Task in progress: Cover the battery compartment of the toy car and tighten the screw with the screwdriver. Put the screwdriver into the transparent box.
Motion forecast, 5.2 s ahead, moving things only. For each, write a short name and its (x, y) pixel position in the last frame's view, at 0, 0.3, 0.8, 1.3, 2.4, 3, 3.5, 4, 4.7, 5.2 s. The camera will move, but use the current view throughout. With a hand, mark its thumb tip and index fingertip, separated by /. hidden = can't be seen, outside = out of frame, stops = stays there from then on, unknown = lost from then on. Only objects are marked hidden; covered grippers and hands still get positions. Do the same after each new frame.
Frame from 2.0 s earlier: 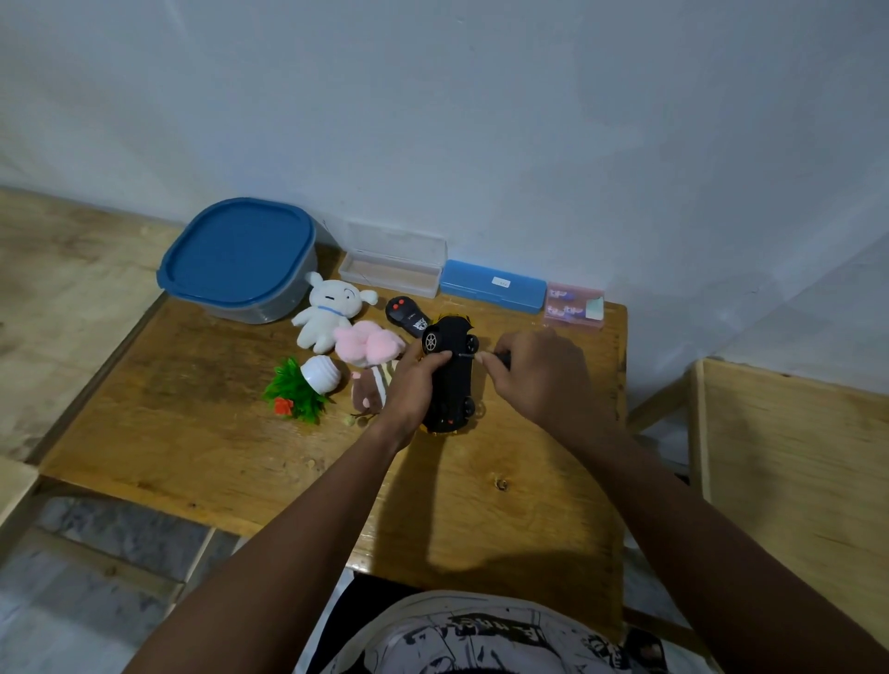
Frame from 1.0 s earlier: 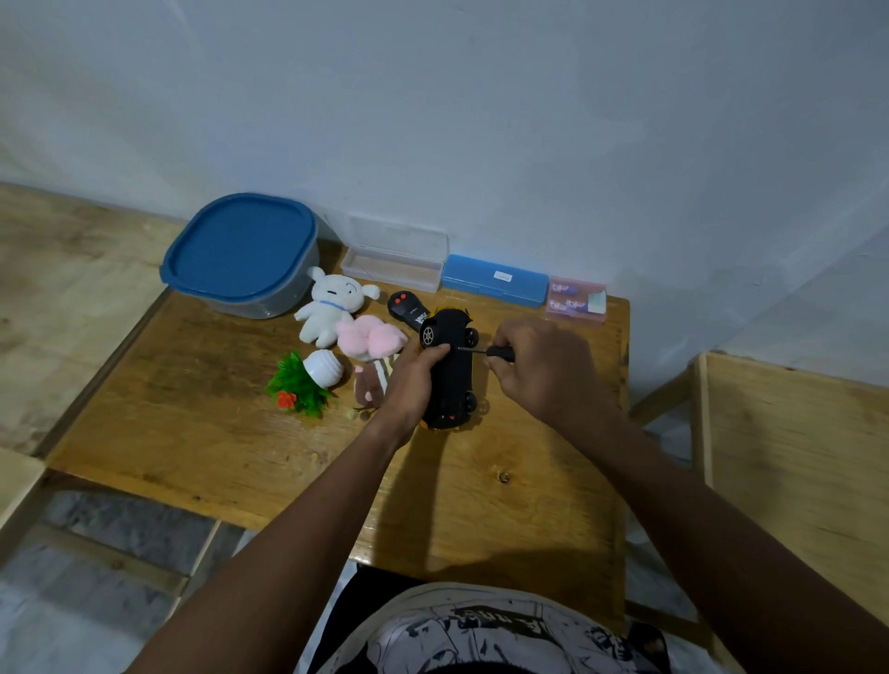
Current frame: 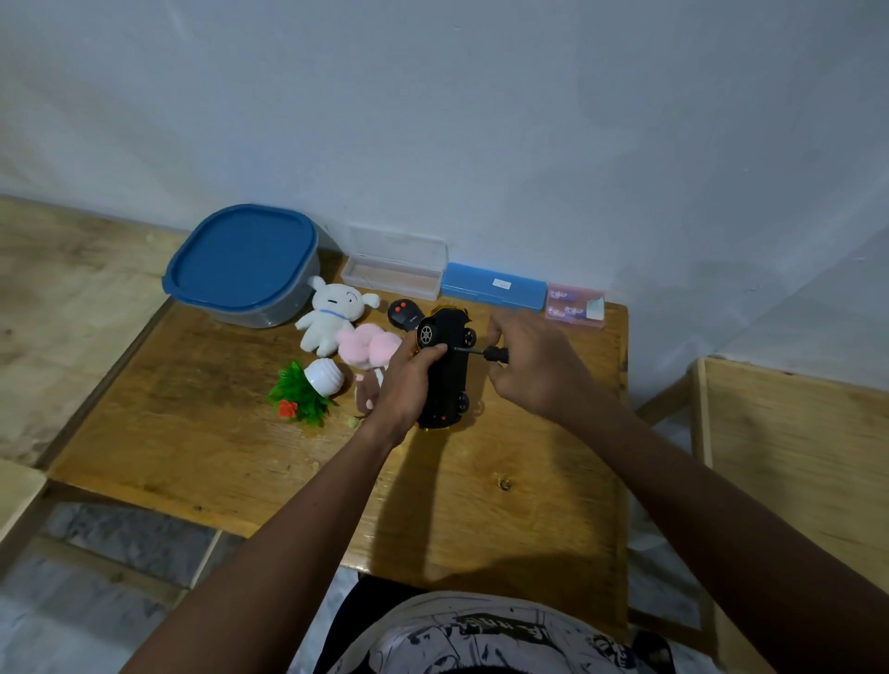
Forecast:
gold toy car: (444, 368) (449, 366) (447, 372) (448, 372) (450, 372) (475, 372) (497, 386) (501, 388) (491, 393) (491, 393)
black-handled screwdriver: (490, 354) (491, 349) (492, 352) (494, 358) (494, 356) (508, 366) (533, 404) (540, 400) (494, 339) (412, 268)
left hand: (441, 346)/(447, 335) (443, 340)/(451, 328) (445, 347)/(455, 343) (447, 345)/(454, 338) (448, 345)/(456, 346) (465, 351)/(481, 360) (516, 379)/(478, 357) (522, 383)/(485, 354) (460, 326)/(450, 300) (366, 256)/(375, 225)
right hand: (487, 364)/(491, 347) (480, 342)/(500, 361) (483, 353)/(495, 351) (495, 370)/(493, 355) (489, 346)/(497, 372) (500, 371)/(509, 366) (523, 403)/(527, 394) (535, 402)/(537, 393) (495, 351)/(504, 339) (418, 273)/(413, 269)

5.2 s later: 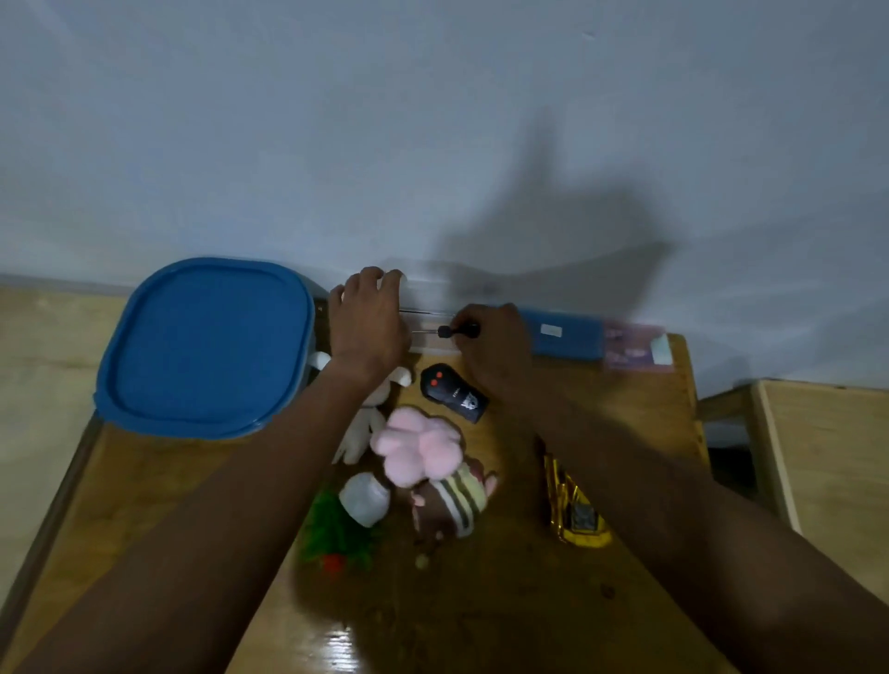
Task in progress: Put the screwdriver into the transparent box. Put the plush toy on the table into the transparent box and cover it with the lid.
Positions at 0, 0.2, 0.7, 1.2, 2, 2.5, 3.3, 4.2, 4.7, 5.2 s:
black-handled screwdriver: (449, 331) (434, 336) (424, 338) hidden hidden hidden hidden hidden hidden hidden
blue plastic lid: (207, 347) (207, 347) (207, 347) (207, 347) (207, 347) (207, 347) (211, 349) (210, 342) (170, 452) (183, 583)
left hand: (389, 324)/(392, 278) (372, 327)/(380, 285) (372, 326)/(385, 283) (366, 344)/(379, 329) (380, 343)/(385, 340) (349, 438)/(355, 412) (124, 372)/(102, 381) (121, 356)/(103, 362) (29, 482)/(13, 485) (56, 638)/(47, 633)
right hand: (458, 337)/(451, 332) (451, 340)/(438, 336) (441, 339)/(430, 336) (465, 355)/(468, 340) (471, 351)/(471, 345) (436, 426)/(430, 429) (275, 393)/(289, 397) (262, 365)/(289, 381) (259, 512)/(282, 491) (257, 635)/(284, 610)

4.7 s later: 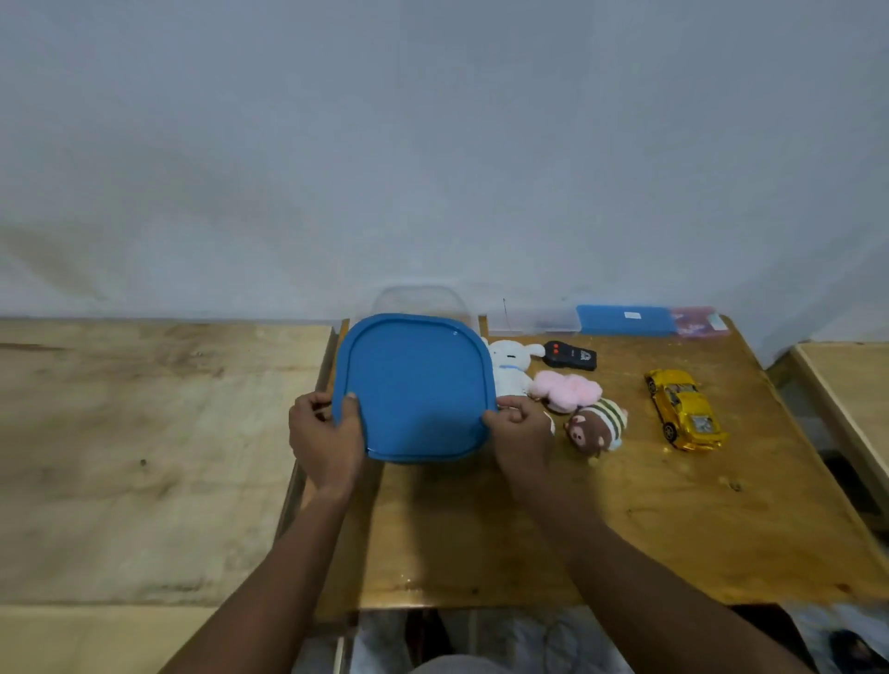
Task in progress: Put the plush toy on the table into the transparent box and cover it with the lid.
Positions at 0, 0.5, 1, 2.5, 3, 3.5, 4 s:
blue plastic lid: (414, 386) (424, 490) (422, 483) stops
white dog plush: (511, 367) (511, 367) (511, 367) (518, 366) (413, 312) (401, 344) (382, 338)
black remote control: (569, 356) (569, 356) (569, 356) (577, 346) (510, 288) (444, 312) (450, 315)
left hand: (349, 394)/(335, 399) (357, 517)/(347, 518) (393, 491)/(374, 464) (544, 375)/(522, 369) (436, 313)/(418, 313) (398, 346)/(388, 353) (419, 349)/(405, 336)
right hand: (487, 415)/(497, 404) (496, 511)/(510, 495) (492, 473)/(497, 472) (581, 358)/(581, 348) (517, 293)/(518, 276) (456, 315)/(454, 313) (478, 320)/(479, 314)

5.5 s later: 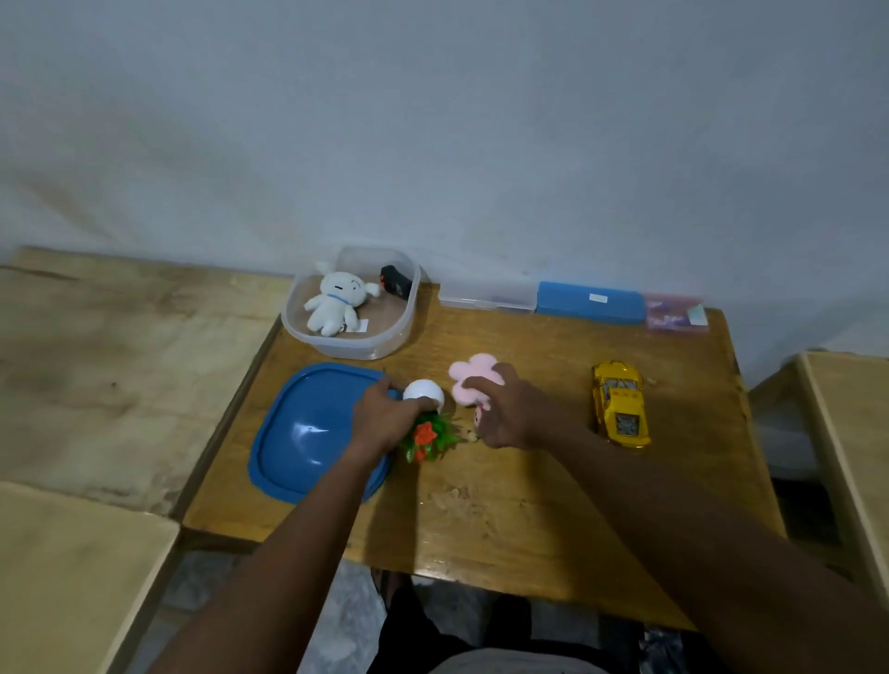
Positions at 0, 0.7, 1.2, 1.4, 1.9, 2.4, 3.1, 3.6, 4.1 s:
blue plastic lid: (320, 432) (320, 432) (320, 432) (320, 432) (320, 432) (328, 433) (317, 399) (343, 310) (351, 294)
small artificial plant in white pot: (426, 418) (326, 281) (341, 318) (340, 319) (331, 312) (311, 313) (311, 313) hidden hidden
pink flower plush: (475, 378) (366, 235) (371, 281) (371, 282) (360, 276) (356, 281) (356, 281) hidden hidden
brown striped bee plush: (486, 418) (380, 268) (381, 334) (382, 335) (374, 322) (370, 312) (370, 312) hidden hidden
left hand: (436, 399)/(411, 389) (337, 287)/(327, 253) (340, 315)/(344, 305) (342, 320)/(348, 306) (333, 325)/(337, 300) (288, 390)/(267, 374) (254, 392)/(245, 370) (280, 301)/(278, 283) (293, 285)/(295, 274)
right hand: (479, 422)/(465, 381) (355, 286)/(359, 233) (361, 328)/(357, 280) (363, 333)/(359, 283) (364, 326)/(358, 280) (374, 402)/(403, 394) (378, 400)/(378, 370) (406, 300)/(406, 295) (410, 280)/(419, 271)

